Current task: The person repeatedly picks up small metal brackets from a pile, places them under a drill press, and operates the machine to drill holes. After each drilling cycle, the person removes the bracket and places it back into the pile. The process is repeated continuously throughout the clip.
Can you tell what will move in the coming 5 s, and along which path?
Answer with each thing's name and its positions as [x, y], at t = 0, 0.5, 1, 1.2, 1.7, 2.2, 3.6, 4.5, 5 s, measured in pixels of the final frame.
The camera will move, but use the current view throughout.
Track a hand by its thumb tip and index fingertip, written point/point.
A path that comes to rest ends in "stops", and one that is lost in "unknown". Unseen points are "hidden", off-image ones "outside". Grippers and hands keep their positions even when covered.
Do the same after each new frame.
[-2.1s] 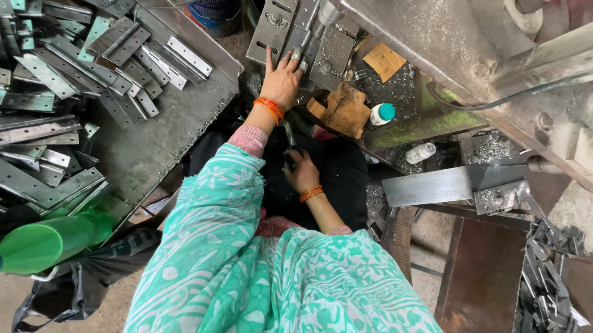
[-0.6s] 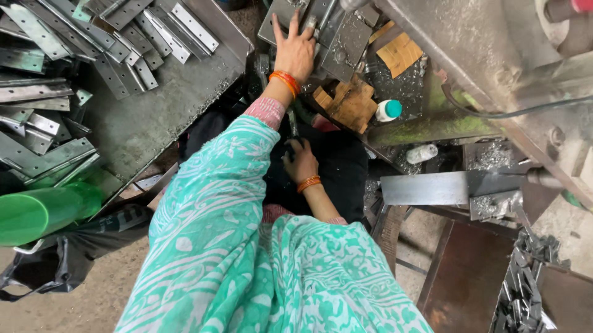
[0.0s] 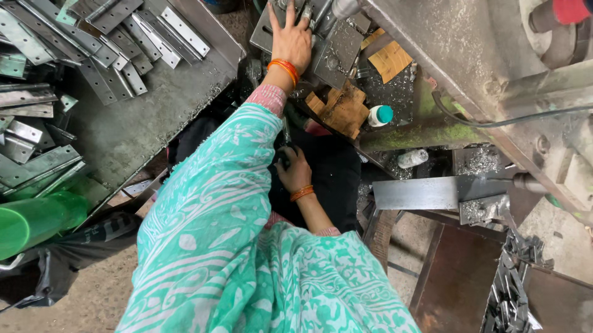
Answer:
steel hinge: [319, 17] [310, 18] [297, 63] [297, 73] [326, 62] [305, 56] [312, 30] [314, 15] [312, 15]
drill press feed lever with black grip: [285, 156] [289, 146] [293, 138] [300, 131] [300, 131] [300, 131] [290, 144] stops
left hand: [309, 37]/[306, 35] [303, 46]/[298, 43] [284, 93]/[280, 87] [282, 99]/[283, 87] [295, 57]/[294, 40] [295, 83]/[292, 74] [296, 59]/[297, 54] [304, 45]/[300, 44] [300, 44]/[299, 37]
right hand: [278, 159]/[282, 145] [282, 150]/[286, 136] [280, 147]/[295, 115] [298, 126]/[316, 101] [356, 83]/[360, 82] [303, 108]/[312, 89] [285, 152]/[289, 136] [286, 149]/[293, 132] [285, 150]/[288, 133]

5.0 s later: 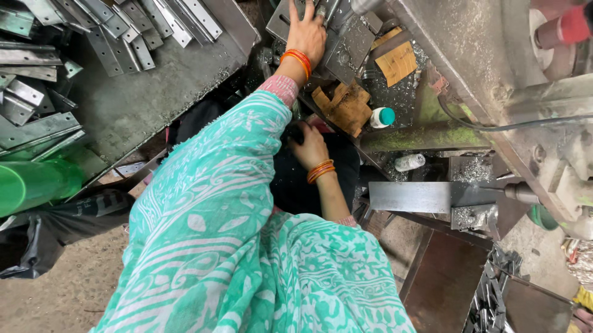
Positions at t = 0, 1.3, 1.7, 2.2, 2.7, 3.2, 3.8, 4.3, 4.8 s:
steel hinge: [138, 54] [124, 56] [135, 75] [176, 63] [340, 59] [333, 53] [336, 49] [342, 30] [341, 29]
drill press feed lever with black grip: [296, 133] [284, 131] [287, 130] [304, 130] [319, 132] [315, 129] [303, 152] [302, 151] [305, 130]
left hand: [318, 37]/[317, 31] [149, 73]/[133, 66] [158, 112]/[146, 102] [167, 82]/[162, 78] [324, 89]/[317, 68] [306, 68]/[311, 60] [308, 64]/[314, 58] [317, 49]/[316, 47] [321, 53]/[318, 49]
right hand: [291, 141]/[296, 124] [286, 133]/[289, 123] [285, 132]/[289, 119] [292, 134]/[299, 120] [302, 135]/[307, 120] [301, 133]/[308, 118] [291, 154]/[294, 143] [291, 153]/[296, 142] [298, 142]/[304, 124]

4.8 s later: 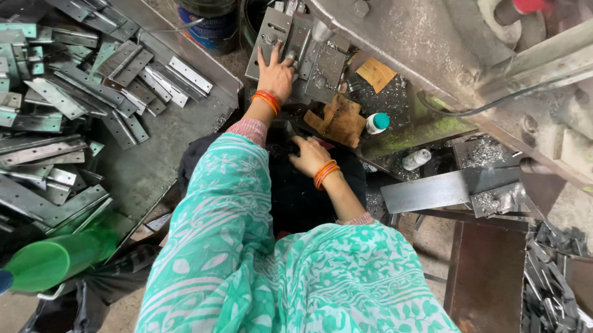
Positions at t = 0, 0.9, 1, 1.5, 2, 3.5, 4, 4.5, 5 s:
steel hinge: [302, 49] [309, 33] [310, 32] [314, 27] [304, 60] [298, 73] [302, 69] [305, 65] [301, 59]
drill press feed lever with black grip: [294, 146] [296, 156] [296, 163] [295, 163] [298, 152] [299, 136] [304, 144] [305, 146] [304, 158]
left hand: [294, 74]/[291, 71] [303, 64]/[295, 63] [303, 61]/[295, 59] [302, 59]/[299, 54] [292, 94]/[287, 91] [291, 92]/[288, 81] [298, 102]/[293, 86] [297, 97]/[299, 81] [295, 88]/[294, 81]
right hand: [292, 158]/[294, 141] [293, 163]/[296, 147] [289, 167]/[291, 154] [289, 170]/[290, 158] [293, 159]/[296, 147] [300, 111]/[299, 96] [298, 155]/[303, 133] [299, 157]/[305, 140] [297, 167]/[302, 148]

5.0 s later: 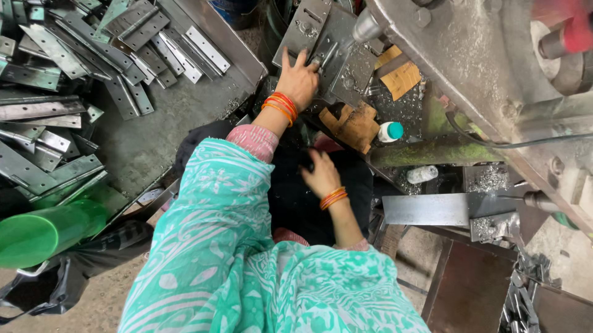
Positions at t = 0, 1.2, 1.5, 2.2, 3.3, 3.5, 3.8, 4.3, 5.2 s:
steel hinge: [326, 57] [331, 49] [334, 41] [336, 34] [341, 22] stops
steel hinge: [129, 96] [129, 96] [129, 96] [129, 96] [129, 96] [121, 99] [127, 106] [157, 137] [322, 79]
drill press feed lever with black grip: [309, 161] [298, 172] [310, 155] [304, 167] [305, 159] [306, 160] [305, 159] [305, 157] [311, 152]
left hand: [312, 86]/[312, 78] [318, 77]/[315, 73] [319, 72]/[318, 70] [322, 77]/[318, 70] [227, 64]/[215, 53] [146, 109]/[137, 104] [152, 126]/[147, 126] [157, 150]/[137, 139] [313, 64]/[314, 39]
right hand: [301, 169]/[309, 150] [290, 174]/[294, 161] [303, 163]/[307, 146] [295, 173]/[299, 154] [298, 165]/[299, 153] [295, 164]/[296, 152] [295, 163]/[296, 151] [296, 161]/[297, 149] [301, 160]/[309, 141]

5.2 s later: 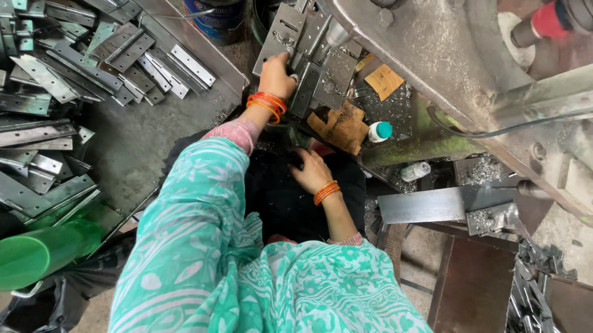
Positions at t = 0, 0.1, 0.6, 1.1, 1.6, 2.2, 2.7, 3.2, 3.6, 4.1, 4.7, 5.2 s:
steel hinge: [302, 88] [302, 87] [307, 74] [311, 66] [308, 56] [309, 49] [317, 46] [313, 46] [316, 41] [316, 36] [308, 38] [298, 81]
drill press feed lever with black grip: [298, 158] [298, 159] [300, 152] [295, 170] [294, 168] [294, 173] [304, 151] [293, 172] [297, 174] [297, 166] [296, 158] [296, 154]
left hand: [291, 75]/[290, 52] [297, 85]/[294, 71] [290, 102]/[293, 87] [295, 90]/[293, 86] [295, 85]/[292, 82] [295, 80]/[294, 76] [304, 74]/[302, 72] [304, 78]/[299, 74] [304, 70]/[298, 70] [304, 66]/[299, 67] [296, 72]/[293, 68] [290, 111]/[285, 106]
right hand: [290, 166]/[296, 148] [292, 167]/[297, 149] [293, 160]/[298, 144] [290, 175]/[294, 158] [287, 174]/[289, 162] [286, 176]/[289, 162] [300, 161]/[304, 145] [287, 176]/[289, 160] [288, 173]/[291, 159] [291, 174]/[293, 159] [292, 170]/[295, 152] [288, 163]/[294, 144]

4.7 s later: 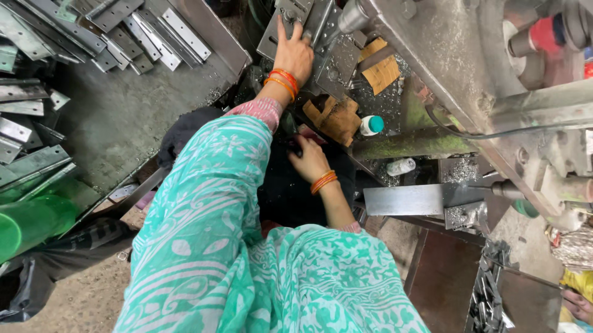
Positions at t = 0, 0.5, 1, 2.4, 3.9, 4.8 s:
steel hinge: [322, 23] [309, 69] [322, 63] [315, 50] [327, 32] [329, 17]
drill press feed lever with black grip: [295, 145] [297, 141] [305, 131] [289, 154] [286, 163] [286, 160]
left hand: [308, 57]/[305, 52] [298, 96]/[294, 90] [298, 53]/[303, 49] [301, 85]/[302, 67] [315, 59]/[310, 57] [302, 54]/[297, 41]
right hand: [290, 156]/[295, 139] [289, 149]/[297, 131] [335, 97]/[335, 91] [284, 160]/[288, 144] [277, 164]/[281, 150] [281, 166]/[286, 149]

